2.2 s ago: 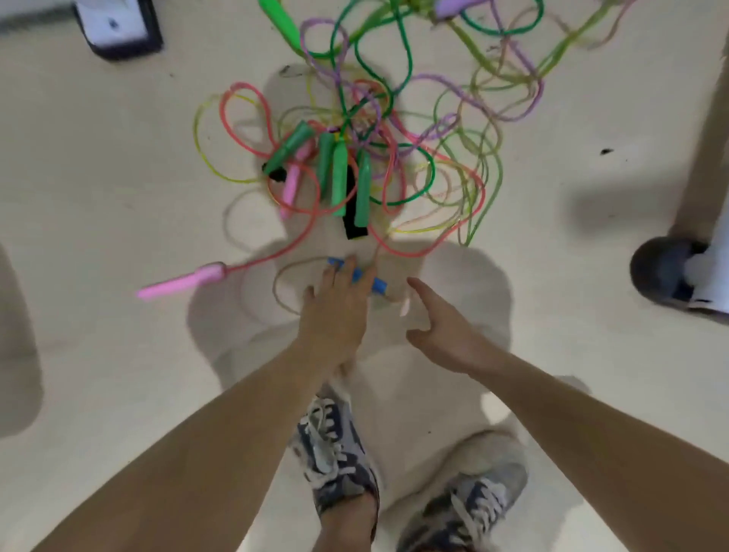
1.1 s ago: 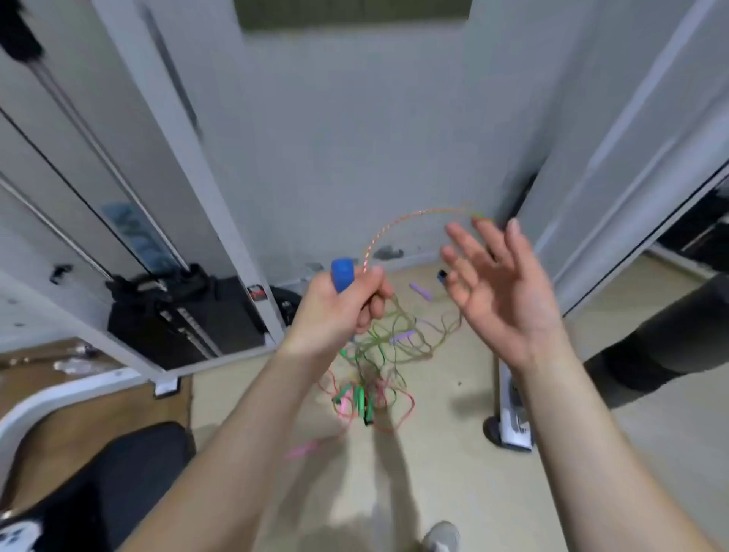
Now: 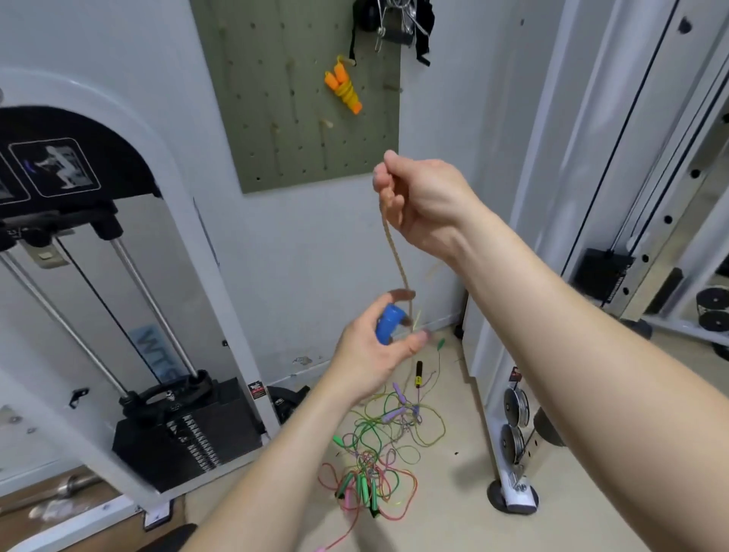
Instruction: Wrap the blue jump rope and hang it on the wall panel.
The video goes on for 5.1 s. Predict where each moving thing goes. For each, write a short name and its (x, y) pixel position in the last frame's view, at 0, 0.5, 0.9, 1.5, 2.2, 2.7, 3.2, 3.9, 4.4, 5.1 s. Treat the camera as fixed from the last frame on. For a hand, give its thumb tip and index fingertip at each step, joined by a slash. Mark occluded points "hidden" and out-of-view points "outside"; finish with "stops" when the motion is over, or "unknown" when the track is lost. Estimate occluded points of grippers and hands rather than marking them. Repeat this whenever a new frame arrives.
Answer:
blue-handled jump rope: (390, 322) (349, 277) (329, 318) (348, 397) (366, 314) (369, 413) (363, 404) (397, 462) (381, 425) (383, 395)
left hand: (429, 330)/(418, 305) (372, 253)/(382, 266) (350, 309)/(337, 334) (376, 381)/(384, 403) (390, 282)/(406, 283) (361, 368)/(381, 390) (346, 353)/(361, 366) (408, 504)/(416, 383) (361, 406)/(375, 394) (356, 439)/(374, 438)
right hand: (383, 160)/(379, 176) (378, 354)/(363, 374) (386, 388)/(383, 420) (404, 324)/(399, 361) (380, 431)/(386, 440) (422, 285)/(420, 302) (370, 374)/(351, 414) (370, 450)/(353, 444) (377, 438)/(365, 454) (377, 427)/(390, 393)

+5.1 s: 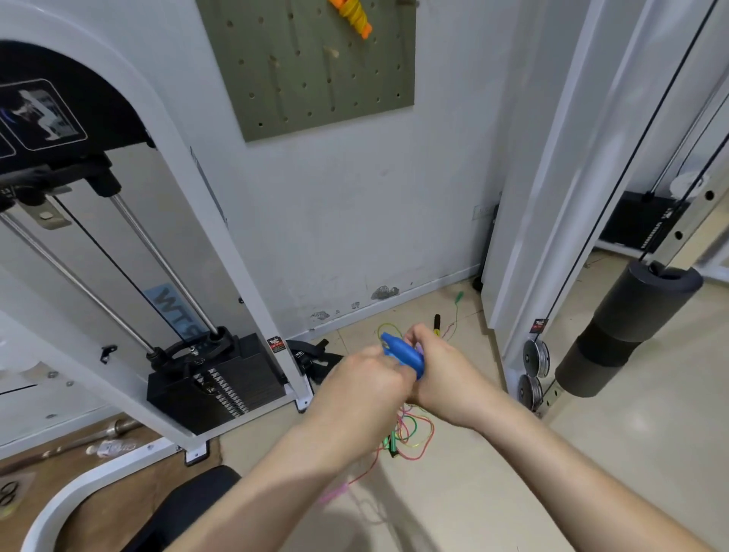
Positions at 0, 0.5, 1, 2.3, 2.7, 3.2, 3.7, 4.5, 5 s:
blue-handled jump rope: (402, 355) (400, 377) (400, 331) (412, 308) (438, 314) (434, 388) (427, 346) (430, 366) (400, 353)
left hand: (374, 400)/(392, 400) (403, 373)/(383, 345) (391, 348)/(402, 347) (407, 329)/(403, 341) (418, 413)/(421, 403) (405, 347)/(416, 348) (417, 319)/(424, 332) (424, 380)/(395, 379) (402, 346)/(419, 368)
right hand: (396, 387)/(409, 353) (392, 391)/(382, 367) (400, 352)/(412, 335) (416, 339)/(446, 311) (430, 325)/(460, 318) (433, 346)/(442, 372) (444, 263)/(453, 324) (418, 307)/(440, 329) (429, 274)/(428, 326)

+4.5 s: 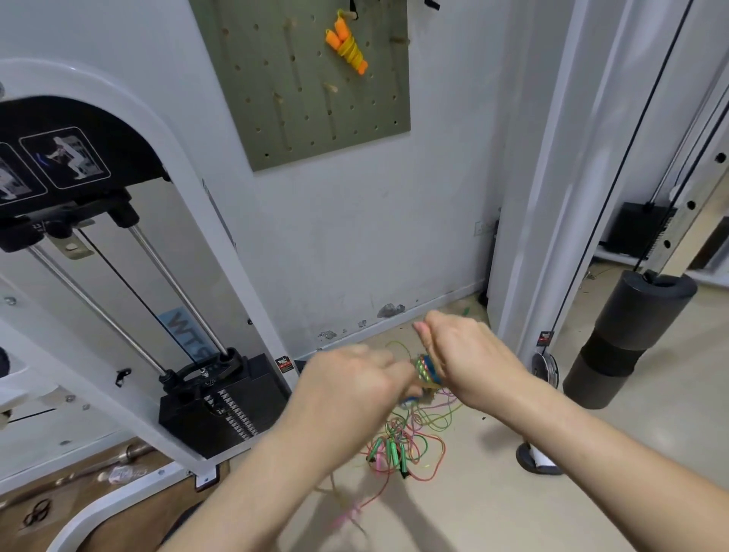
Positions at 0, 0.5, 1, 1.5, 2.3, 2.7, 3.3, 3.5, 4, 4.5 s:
blue-handled jump rope: (424, 373) (395, 361) (409, 351) (398, 393) (388, 351) (380, 393) (382, 340) (394, 352) (387, 405) (401, 360)
left hand: (418, 386)/(392, 386) (399, 356)/(413, 374) (426, 394)/(408, 409) (398, 338)/(400, 344) (401, 377)/(398, 379) (390, 353)/(383, 359) (386, 370)/(401, 375) (406, 403)/(404, 406) (384, 360)/(385, 359) (402, 408)/(410, 405)
right hand: (411, 318)/(433, 339) (419, 288)/(420, 336) (424, 302)/(437, 322) (398, 318)/(421, 356) (393, 337)/(403, 333) (392, 347)/(377, 343) (401, 329)/(399, 319) (404, 344)/(411, 333) (392, 365)/(368, 354) (428, 337)/(419, 330)

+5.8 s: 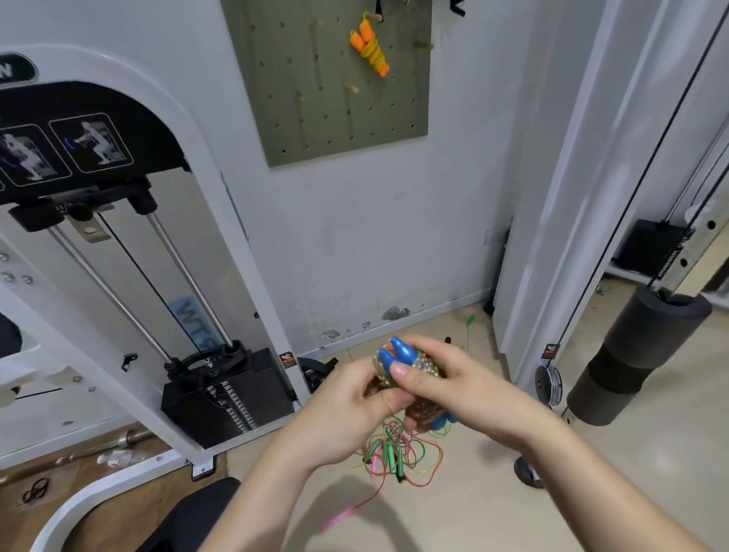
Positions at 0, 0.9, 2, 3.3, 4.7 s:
blue-handled jump rope: (410, 373) (401, 363) (405, 363) (405, 355) (392, 391)
left hand: (422, 390)/(421, 384) (407, 392)/(408, 388) (384, 364)/(395, 357) (391, 356)/(391, 345) (365, 392)/(326, 391)
right hand: (387, 360)/(379, 358) (385, 383)/(386, 344) (383, 380)/(403, 373) (379, 369)/(406, 365) (369, 407)/(379, 402)

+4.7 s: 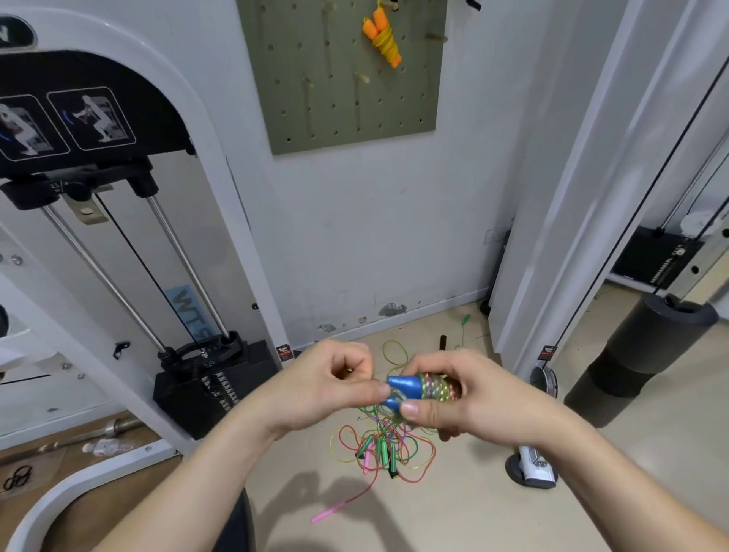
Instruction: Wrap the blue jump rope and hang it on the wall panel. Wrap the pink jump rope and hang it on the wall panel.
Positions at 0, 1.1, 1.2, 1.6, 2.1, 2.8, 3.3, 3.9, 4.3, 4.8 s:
blue-handled jump rope: (419, 392) (448, 240) (430, 224) (404, 189) (362, 134) (318, 112) (312, 106) hidden hidden hidden
left hand: (392, 392)/(350, 389) (442, 196)/(432, 203) (426, 191)/(419, 195) (384, 153)/(389, 150) (348, 99)/(351, 99) (306, 83)/(309, 77) (304, 77)/(302, 80) (351, 268)/(362, 260) (381, 401)/(385, 402) (399, 429)/(402, 429)
right hand: (395, 407)/(404, 402) (434, 210)/(440, 217) (424, 203)/(424, 209) (391, 154)/(390, 160) (355, 107)/(356, 109) (316, 89)/(316, 91) (319, 101)/(315, 88) (395, 267)/(389, 263) (405, 401)/(401, 387) (411, 446)/(407, 433)

